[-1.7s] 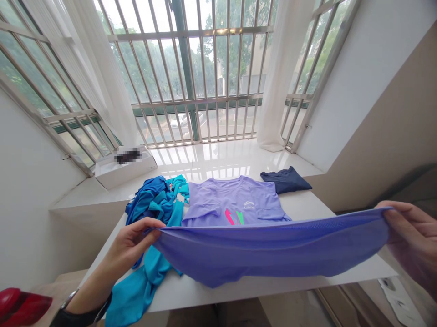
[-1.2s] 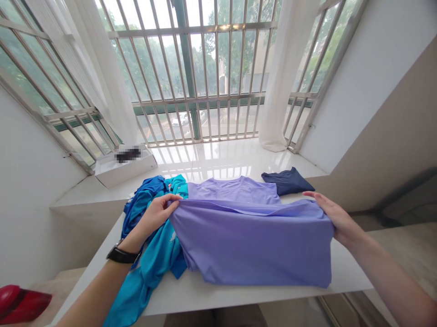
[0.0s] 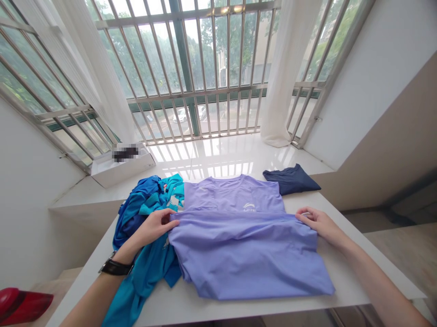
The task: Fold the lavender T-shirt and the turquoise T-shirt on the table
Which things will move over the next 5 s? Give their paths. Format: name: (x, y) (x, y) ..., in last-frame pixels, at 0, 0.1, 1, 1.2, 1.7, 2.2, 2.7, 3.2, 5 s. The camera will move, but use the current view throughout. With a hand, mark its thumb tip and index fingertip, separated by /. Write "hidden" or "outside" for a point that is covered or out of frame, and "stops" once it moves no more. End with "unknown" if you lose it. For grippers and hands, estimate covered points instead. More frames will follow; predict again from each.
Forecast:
lavender T-shirt: (246, 238) (245, 238) (240, 217) (240, 219) (239, 217) (239, 217) (238, 218) (238, 222) (255, 258)
left hand: (180, 220)/(178, 220) (180, 220)/(176, 223) (188, 174)/(187, 175) (191, 177)/(189, 175) (187, 184)/(187, 178) (188, 250)/(186, 249) (184, 245)/(185, 245) (174, 249)/(176, 248) (188, 236)/(195, 236)
right hand: (296, 215)/(295, 217) (296, 217)/(293, 217) (277, 170)/(277, 174) (271, 175)/(273, 176) (272, 178)/(276, 172) (311, 250)/(312, 253) (303, 249)/(305, 246) (320, 246)/(317, 244) (336, 238)/(338, 239)

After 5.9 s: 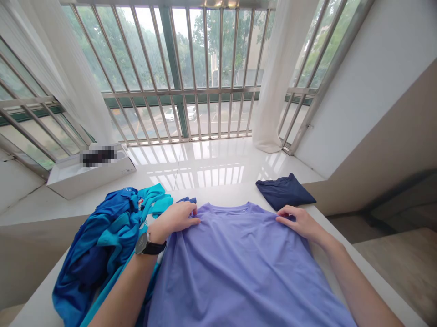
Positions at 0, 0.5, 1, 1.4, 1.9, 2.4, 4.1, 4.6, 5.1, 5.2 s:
lavender T-shirt: (242, 268) (244, 274) (247, 288) (240, 299) (239, 295) (240, 295) (237, 296) (238, 295) (239, 296) (240, 286)
left hand: (199, 219)/(196, 217) (187, 216)/(189, 215) (170, 222)/(170, 224) (166, 230)/(169, 228) (170, 234)/(173, 229) (170, 232)/(172, 229) (173, 211)/(172, 213) (173, 210)/(170, 211) (172, 211)/(173, 211) (176, 208)/(177, 209)
right hand: (276, 218)/(278, 219) (288, 216)/(288, 218) unknown

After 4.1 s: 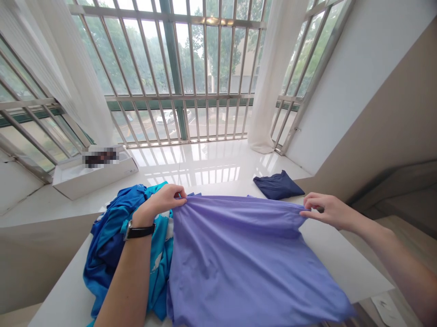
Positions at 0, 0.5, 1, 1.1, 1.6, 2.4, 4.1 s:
lavender T-shirt: (247, 260) (248, 259) (249, 258) (248, 256) (245, 252) (251, 261) outside
left hand: (188, 200)/(185, 203) (188, 200)/(184, 201) (188, 199)/(187, 201) (188, 199)/(188, 201) (190, 199)/(190, 200) (199, 308)/(201, 306) (137, 278)/(145, 266)
right hand: (299, 212)/(312, 216) (304, 212)/(305, 213) (303, 193)/(300, 194) (290, 192)/(289, 193) (278, 194)/(278, 195) (334, 304)/(324, 288) outside

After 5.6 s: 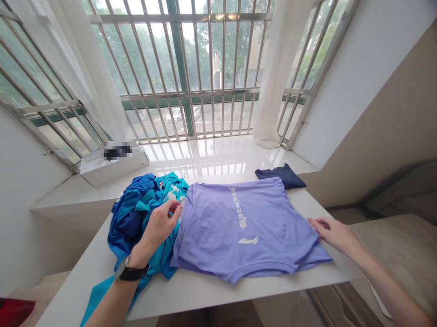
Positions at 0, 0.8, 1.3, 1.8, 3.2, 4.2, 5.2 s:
lavender T-shirt: (243, 227) (251, 237) (259, 246) (256, 249) (256, 241) stops
left hand: (183, 208)/(182, 207) (191, 243)/(187, 231) (196, 256)/(197, 237) (191, 248)/(193, 236) (200, 195)/(206, 191) (205, 195)/(210, 196) (204, 195)/(212, 193)
right hand: (307, 220)/(311, 227) (319, 247)/(336, 260) (335, 257)/(343, 243) (333, 265)/(332, 260) (291, 194)/(295, 198) stops

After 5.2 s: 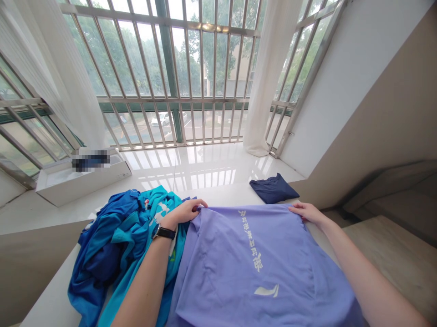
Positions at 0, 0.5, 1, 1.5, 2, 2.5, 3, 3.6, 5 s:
left hand: (198, 213)/(208, 209) (199, 210)/(204, 208) (199, 205)/(206, 202) (195, 206)/(201, 209) (201, 205)/(192, 215) (203, 206)/(202, 209) (205, 206)/(203, 207) (207, 205)/(201, 208) (203, 203)/(200, 201)

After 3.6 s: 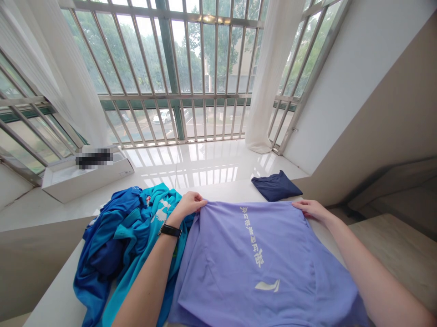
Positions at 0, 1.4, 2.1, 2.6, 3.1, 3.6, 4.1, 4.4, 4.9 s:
lavender T-shirt: (261, 263) (259, 262) (258, 262) (256, 264) (251, 266) (248, 263) (243, 263) (233, 266) (234, 273)
left hand: (208, 202)/(203, 205) (205, 200)/(202, 198) (203, 200)/(200, 203) (205, 203)/(200, 204) (209, 205)/(205, 198) (205, 206)/(206, 197) (224, 213)/(224, 207) (239, 233)/(241, 223) (272, 240)/(268, 225)
right hand: (290, 205)/(292, 206) (289, 201)/(292, 206) (288, 199)/(293, 205) (313, 231)/(323, 240) (334, 276)/(355, 296) (332, 271)/(338, 280) (307, 272)/(311, 263) (275, 286)/(268, 276) (282, 292)/(276, 283)

